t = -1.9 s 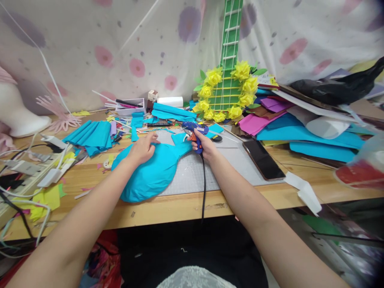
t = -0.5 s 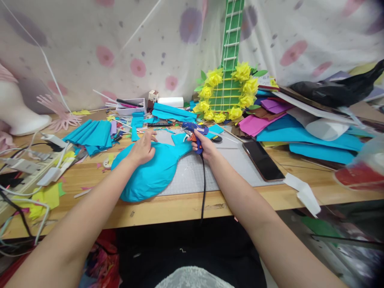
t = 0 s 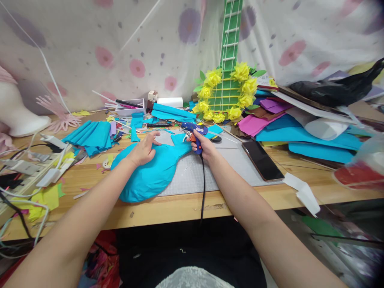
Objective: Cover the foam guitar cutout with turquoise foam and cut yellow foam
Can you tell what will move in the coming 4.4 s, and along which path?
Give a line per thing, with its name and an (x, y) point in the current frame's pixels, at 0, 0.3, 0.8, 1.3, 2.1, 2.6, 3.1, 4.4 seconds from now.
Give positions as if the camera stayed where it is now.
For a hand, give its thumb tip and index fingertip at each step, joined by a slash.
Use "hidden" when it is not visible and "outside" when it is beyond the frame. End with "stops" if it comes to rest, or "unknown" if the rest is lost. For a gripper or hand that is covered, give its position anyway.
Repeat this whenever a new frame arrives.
turquoise and white foam guitar cutout: (151, 170) (151, 170) (151, 170) (152, 170) (142, 137) hidden hidden (150, 148)
blue hot glue gun: (197, 132) (197, 132) (197, 132) (212, 123) (221, 123) (211, 126) (209, 132) (205, 118)
left hand: (151, 151)/(160, 135) (152, 148)/(159, 130) (151, 145)/(156, 129) (181, 159)/(176, 145) (111, 108)/(106, 113) unknown
right hand: (192, 127)/(191, 137) (192, 128)/(190, 137) (192, 128)/(190, 137) (210, 117)/(206, 125) (220, 118)/(215, 126) (207, 123)/(206, 131) (203, 128)/(204, 134) (200, 116)/(201, 119)

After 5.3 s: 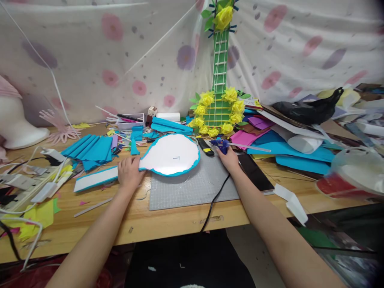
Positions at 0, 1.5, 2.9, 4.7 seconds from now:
turquoise and white foam guitar cutout: (165, 156) (173, 151) (177, 147) (177, 147)
large turquoise paper sheet: (277, 146) (277, 146) (273, 137) hidden
left hand: (144, 167)/(141, 156) (141, 165)/(142, 154) (145, 159)/(145, 151) (143, 161)/(146, 154)

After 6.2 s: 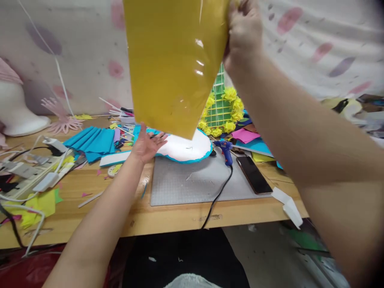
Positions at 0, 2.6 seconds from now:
left hand: (147, 122)/(155, 127) (129, 163)/(118, 166)

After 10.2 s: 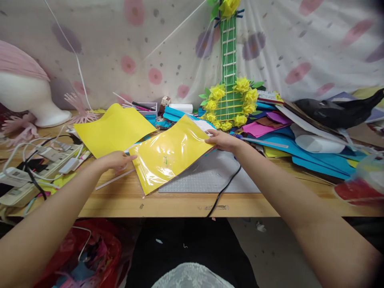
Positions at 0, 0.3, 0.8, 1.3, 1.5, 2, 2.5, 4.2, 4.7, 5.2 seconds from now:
plastic pack of yellow sheets: (171, 154) (170, 142) (144, 97) (140, 102) (139, 101) (144, 124) (149, 116) hidden (290, 94) (290, 102)
left hand: (137, 152)/(132, 158) (131, 144)/(132, 159) (114, 103)/(115, 92) (111, 90)/(119, 79) (100, 90)/(111, 78) (107, 91)/(106, 83) (96, 79)/(81, 57) (120, 105)/(119, 101) (135, 115)/(133, 114) (140, 126)/(138, 122)
right hand: (205, 143)/(201, 136) (210, 136)/(207, 130) (201, 137)/(195, 127) (175, 127)/(178, 108) (171, 127)/(172, 112) (171, 137)/(167, 128) (170, 109)/(169, 107) unknown

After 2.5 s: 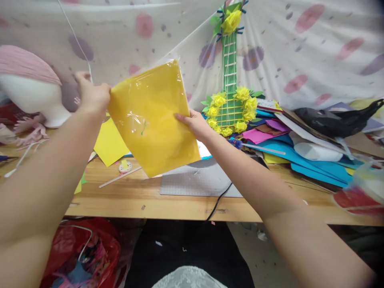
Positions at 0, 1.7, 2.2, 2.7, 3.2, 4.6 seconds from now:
plastic pack of yellow sheets: (155, 120) hidden (288, 103) (287, 110) stops
yellow foam sheet: (110, 142) (110, 142) (110, 142) (110, 142) (122, 131) (185, 139)
left hand: (107, 85)/(95, 66) (126, 109)/(126, 105) (140, 118)/(137, 117) (144, 129)/(142, 125) (144, 142)/(141, 131) (190, 161)/(200, 157)

